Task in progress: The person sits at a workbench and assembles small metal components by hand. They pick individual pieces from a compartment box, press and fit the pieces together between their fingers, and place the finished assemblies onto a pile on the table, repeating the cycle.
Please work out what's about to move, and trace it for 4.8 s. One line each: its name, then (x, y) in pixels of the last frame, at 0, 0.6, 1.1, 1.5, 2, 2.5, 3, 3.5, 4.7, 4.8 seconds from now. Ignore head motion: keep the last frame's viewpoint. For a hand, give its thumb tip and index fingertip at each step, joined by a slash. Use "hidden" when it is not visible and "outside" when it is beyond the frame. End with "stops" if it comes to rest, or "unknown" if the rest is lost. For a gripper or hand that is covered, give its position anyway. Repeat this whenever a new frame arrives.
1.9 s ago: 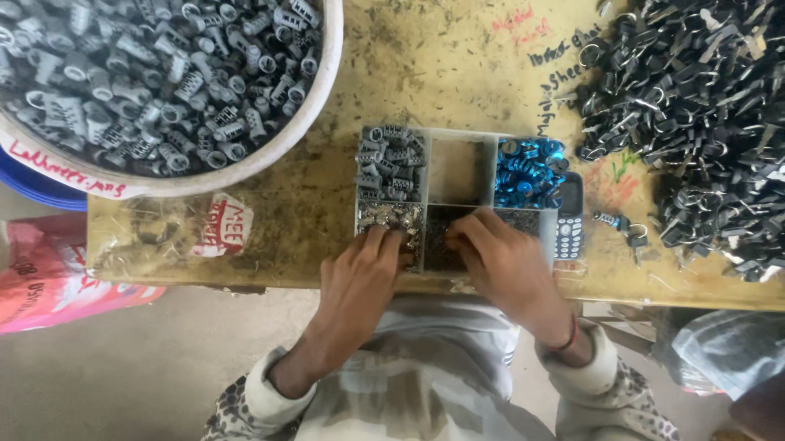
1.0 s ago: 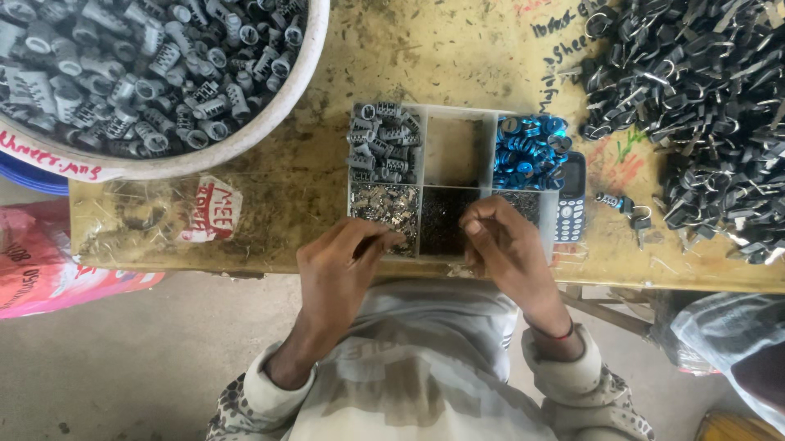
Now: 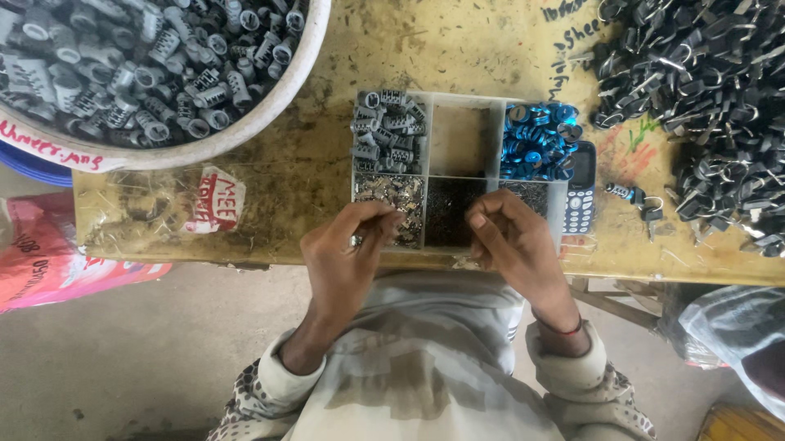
small silver metal piece: (400, 217) (439, 230) (463, 245) (444, 261) (426, 269) (443, 265) (452, 276) (470, 264) (474, 256) (469, 257)
left hand: (393, 218)/(389, 210) (428, 234)/(433, 220) (455, 250)/(459, 235) (434, 263)/(434, 250) (419, 272)/(424, 261) (435, 263)/(436, 257) (443, 275)/(447, 268) (462, 269)/(469, 261) (463, 260)/(469, 255) (459, 259)/(466, 253)
right hand: (478, 217)/(475, 218) (481, 236)/(467, 237) (473, 243)/(458, 243) (453, 266)/(463, 255) (445, 270)/(448, 244) (522, 230)/(529, 230) (537, 238)/(537, 230) (488, 276)/(498, 264) (540, 243)/(540, 233) (529, 243)/(528, 231)

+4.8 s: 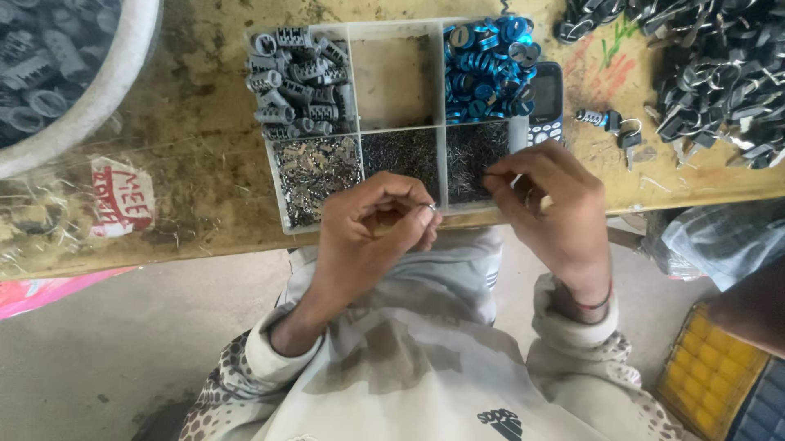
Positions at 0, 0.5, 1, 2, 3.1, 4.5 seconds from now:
small silver metal piece: (432, 207) (422, 214) (426, 224) (417, 220) (409, 218) (407, 220)
left hand: (421, 210)/(427, 203) (411, 217)/(416, 209) (416, 227)/(422, 220) (405, 222)/(413, 215) (399, 219)/(405, 212) (397, 221)/(403, 216)
right hand: (498, 180)/(497, 167) (513, 169)/(514, 156) (488, 176)/(476, 160) (505, 165)/(509, 158) (485, 168)/(496, 168) (509, 165)/(515, 156)

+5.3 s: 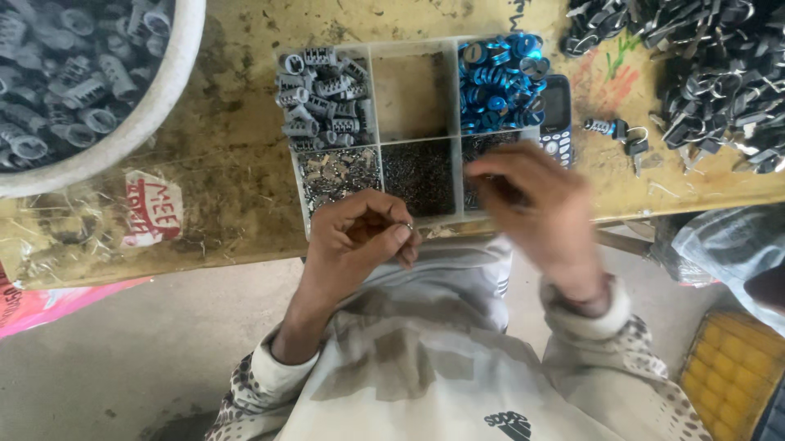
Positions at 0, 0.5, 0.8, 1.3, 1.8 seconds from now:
small silver metal piece: (410, 227) (414, 229) (422, 234) (448, 243) (438, 263)
thin dark metal pin: hidden hidden (544, 176) (454, 246) hidden
left hand: (404, 229)/(408, 221) (405, 231)/(409, 224) (413, 237)/(419, 229) (439, 247)/(444, 238) (433, 268)/(443, 258)
right hand: (475, 176)/(469, 163) (522, 175)/(526, 168) (536, 189)/(534, 181) (463, 256)/(467, 244) (459, 271)/(456, 263)

